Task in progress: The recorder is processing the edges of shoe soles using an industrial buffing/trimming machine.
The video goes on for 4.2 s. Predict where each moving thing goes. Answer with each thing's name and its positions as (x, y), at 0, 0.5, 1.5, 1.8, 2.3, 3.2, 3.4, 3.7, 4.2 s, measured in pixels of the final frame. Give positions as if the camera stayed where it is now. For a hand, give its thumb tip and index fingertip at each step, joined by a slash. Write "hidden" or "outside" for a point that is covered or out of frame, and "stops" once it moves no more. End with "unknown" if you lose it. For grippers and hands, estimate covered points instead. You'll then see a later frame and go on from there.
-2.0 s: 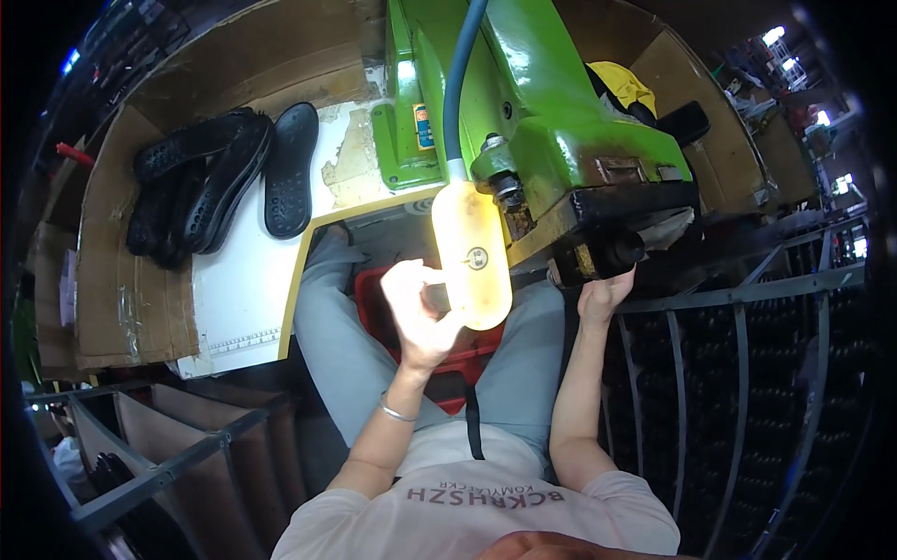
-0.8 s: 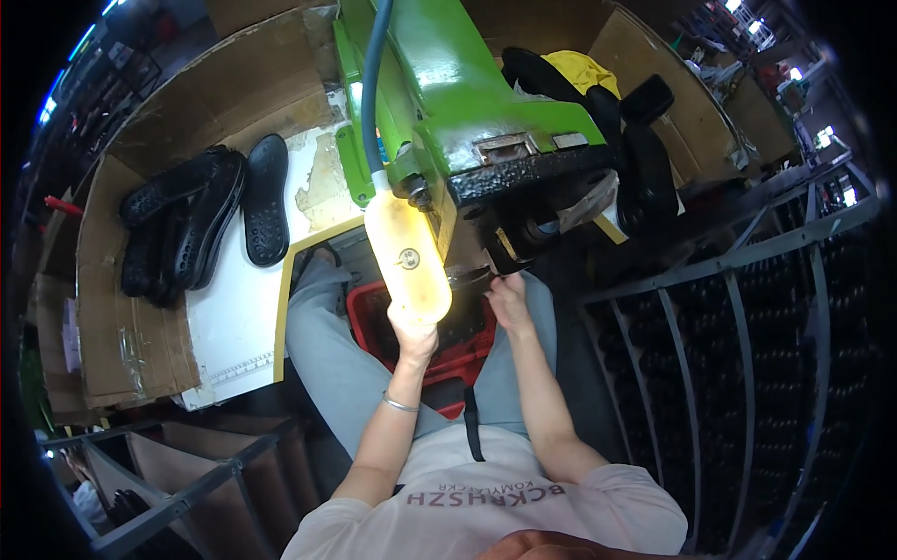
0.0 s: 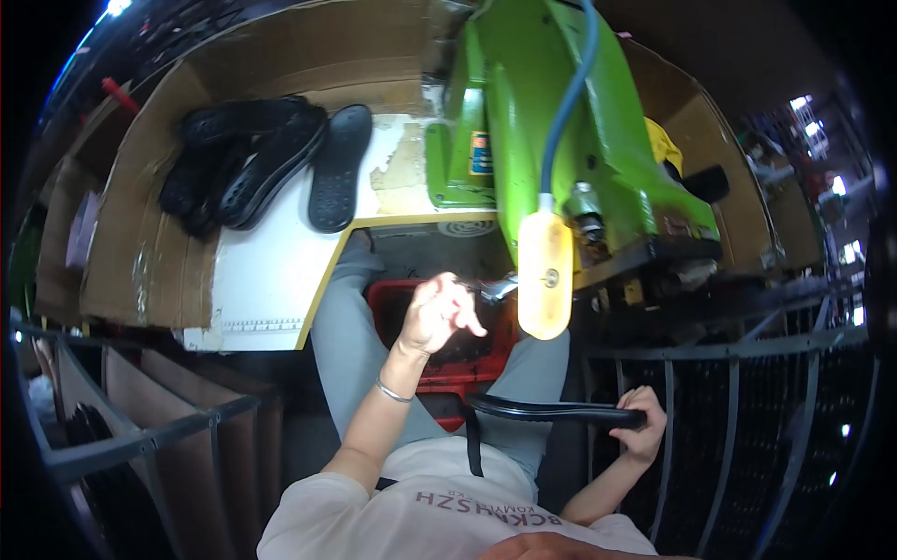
black shoe sole: (558, 412) (414, 199) (393, 152) stops
black shoe sole: (273, 165) (273, 165) (230, 239) (264, 297) (518, 316) (484, 312) (498, 308) (493, 314) (527, 313)
left hand: (446, 281)/(454, 300) (295, 262)/(285, 240) (235, 313)/(220, 301) (238, 373)/(212, 359) (455, 345)/(437, 310) (437, 331)/(432, 311) (477, 319)/(474, 300) (499, 328)/(486, 304) (483, 323)/(469, 302)
right hand: (605, 435)/(626, 410) (448, 281)/(436, 260) (365, 233)/(343, 208) (360, 244)/(354, 215) (558, 314)/(606, 286) (488, 319)/(542, 292) (489, 316)/(535, 292) (497, 327)/(501, 304) (565, 315)/(589, 298)

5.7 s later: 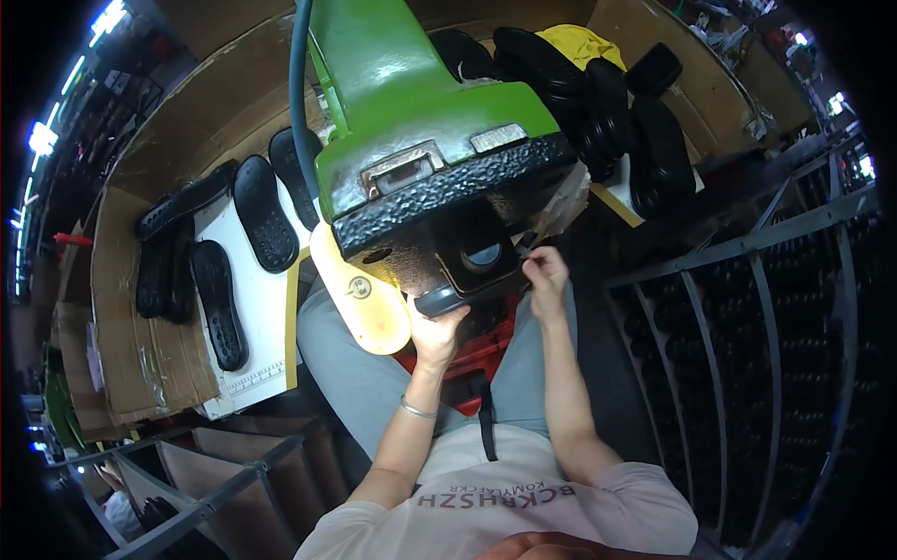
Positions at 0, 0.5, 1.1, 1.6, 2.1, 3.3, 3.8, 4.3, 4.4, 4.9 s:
black shoe sole: (474, 287) (387, 316) (231, 228) (254, 216) (234, 227) (233, 203) (253, 213) (264, 207) stops
black shoe sole: (219, 304) (219, 304) (219, 304) (219, 304) (219, 304) (219, 304) (221, 303) (307, 374) (364, 376) (487, 272)
left hand: (469, 308)/(435, 280) (344, 353)/(315, 324) (280, 270)/(278, 256) (296, 266)/(268, 254) (358, 466)/(358, 464) (443, 385)/(441, 379) (281, 360)/(241, 348) (344, 448)/(321, 438) (358, 456)/(337, 438) (455, 313)/(416, 293)
right hand: (526, 263)/(535, 256) (476, 292)/(514, 259) (449, 339)/(450, 318) (441, 353)/(439, 334) (442, 348)/(440, 332) (297, 252)/(282, 236) (298, 260)/(283, 244) (359, 334)/(347, 272) (398, 333)/(393, 261) (552, 255)/(585, 211)

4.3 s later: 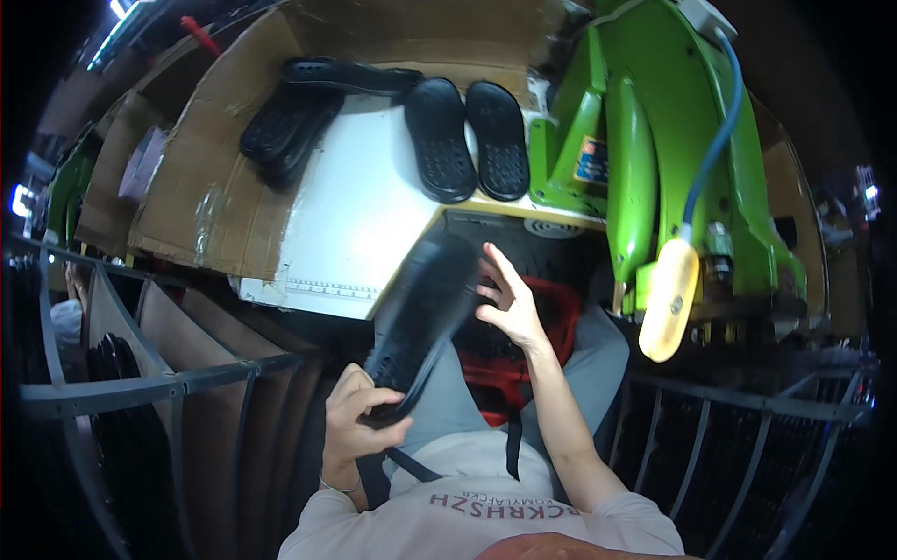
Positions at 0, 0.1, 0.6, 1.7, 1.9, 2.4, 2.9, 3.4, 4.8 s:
black shoe sole: (423, 325) (476, 355) (619, 322) (574, 315) (572, 316) (614, 324) (539, 319) (580, 320) (580, 322)
left hand: (409, 412)/(398, 393) (428, 428)/(421, 402) (586, 341)/(571, 309) (558, 315)/(560, 302) (567, 325)/(559, 305) (573, 325)/(566, 297) (461, 318)/(440, 303) (528, 322)/(507, 298) (564, 319)/(562, 306)
right hand: (474, 311)/(492, 249) (518, 331)/(537, 265) (660, 334)/(690, 313) (574, 311)/(593, 292) (577, 324)/(579, 303) (658, 330)/(694, 319) (595, 335)/(640, 311) (628, 341)/(672, 327) (586, 318)/(604, 297)

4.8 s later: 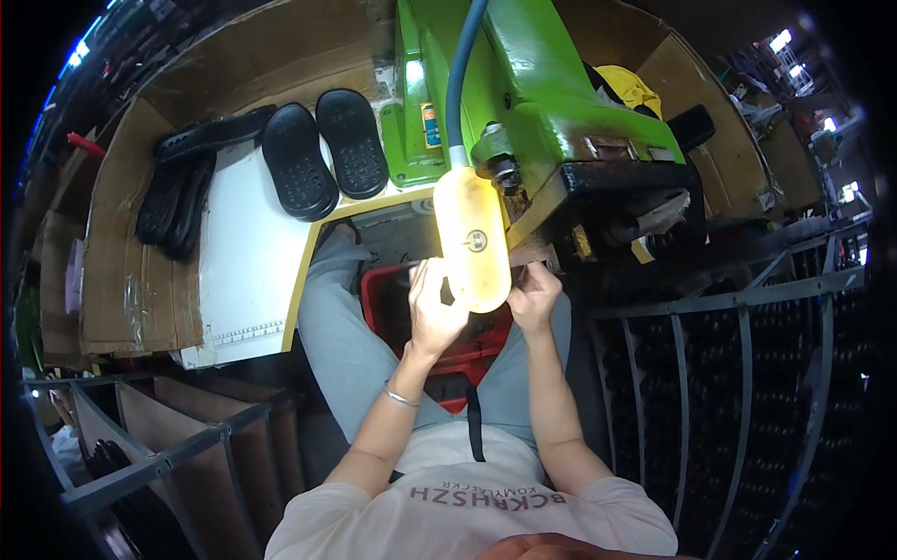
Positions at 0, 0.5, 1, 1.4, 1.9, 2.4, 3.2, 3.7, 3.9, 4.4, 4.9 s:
black shoe sole: (488, 284) (531, 274) (445, 289) (321, 203) (357, 131) stops
black shoe sole: (214, 133) (214, 133) (214, 133) (214, 133) (214, 133) (212, 130) (402, 343) (514, 284) (502, 276) (429, 289) (492, 279)
left hand: (468, 287)/(459, 274) (499, 299)/(482, 272) (390, 320)/(362, 296) (315, 275)/(285, 266) (391, 182)/(387, 158) (255, 139)/(249, 126) (365, 368)/(359, 350) (467, 313)/(446, 291) (451, 304)/(428, 283) (379, 316)/(363, 297) (478, 294)/(470, 274)
right hand: (491, 278)/(503, 252) (577, 273)/(597, 262) (509, 287)/(543, 249) (463, 310)/(467, 292) (474, 310)/(475, 299) (471, 315)/(472, 306) (460, 334)/(443, 288) (590, 279)/(608, 242) (561, 272)/(597, 235) (485, 288)/(529, 252) (496, 283)/(523, 261)

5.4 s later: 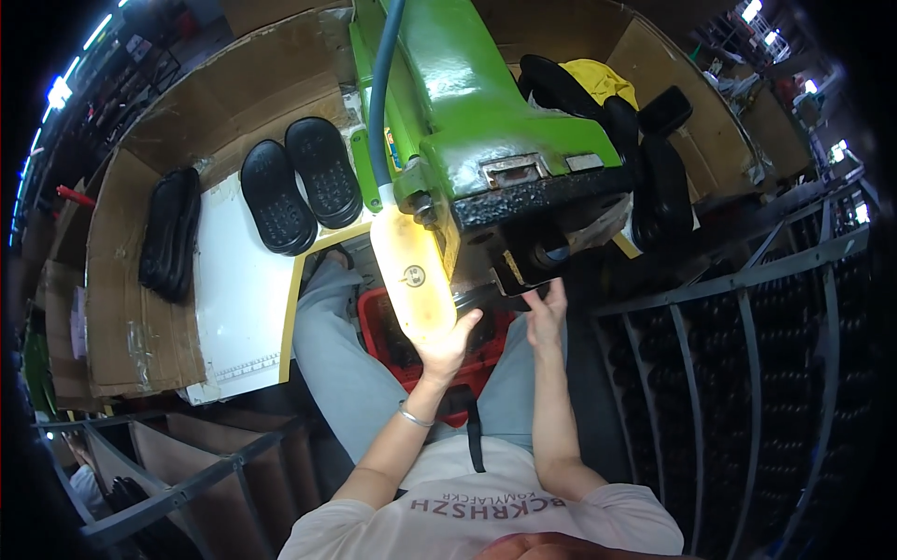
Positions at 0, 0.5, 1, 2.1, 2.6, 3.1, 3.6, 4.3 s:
black shoe sole: (484, 291) (457, 305) (410, 318) (421, 318) (468, 296) (490, 287) (433, 305) (533, 280)
left hand: (470, 312)/(445, 296) (387, 340)/(362, 329) (357, 352)/(339, 339) (363, 349)/(347, 338) (448, 311)/(432, 285) (470, 314)/(441, 291) (359, 348)/(337, 315) (480, 313)/(454, 276)
right hand: (524, 286)/(541, 264) (512, 300)/(549, 258) (458, 316)/(493, 281) (473, 307)/(508, 266) (467, 298)/(485, 272) (545, 283)/(558, 274) (492, 296)/(529, 265) (599, 269)/(626, 239)

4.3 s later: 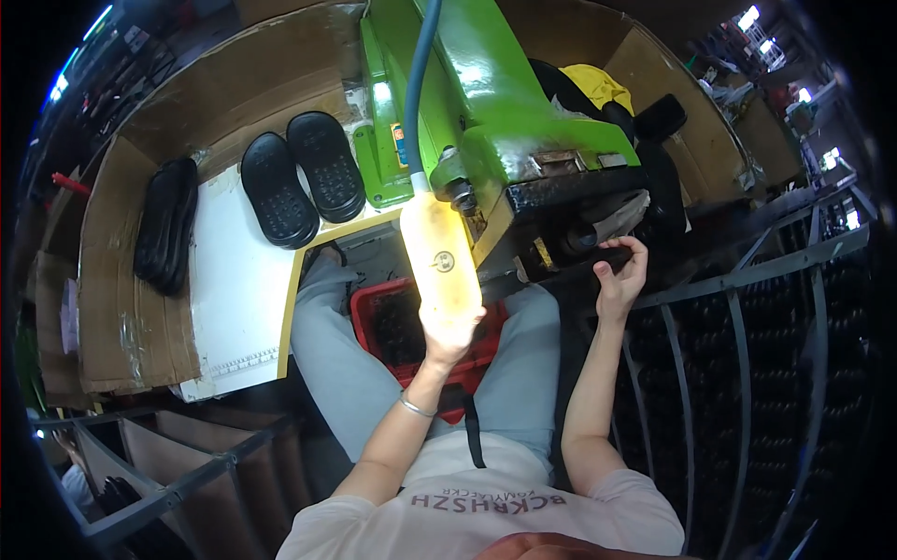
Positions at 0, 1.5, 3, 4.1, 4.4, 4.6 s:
black shoe sole: (533, 276) (502, 284) (278, 187) stops
black shoe sole: (164, 221) (164, 221) (151, 211) (487, 304) (475, 292) (456, 293)
left hand: (481, 308)/(454, 272) (478, 311)/(442, 279) (195, 244)/(179, 230) (422, 341)/(408, 318) (403, 321)/(393, 296) (375, 329)/(350, 300)
right hand: (595, 265)/(620, 238) (560, 267)/(584, 241) (510, 319)/(524, 299) (551, 300)/(589, 261) (528, 278)/(580, 238) (490, 289)/(543, 241)

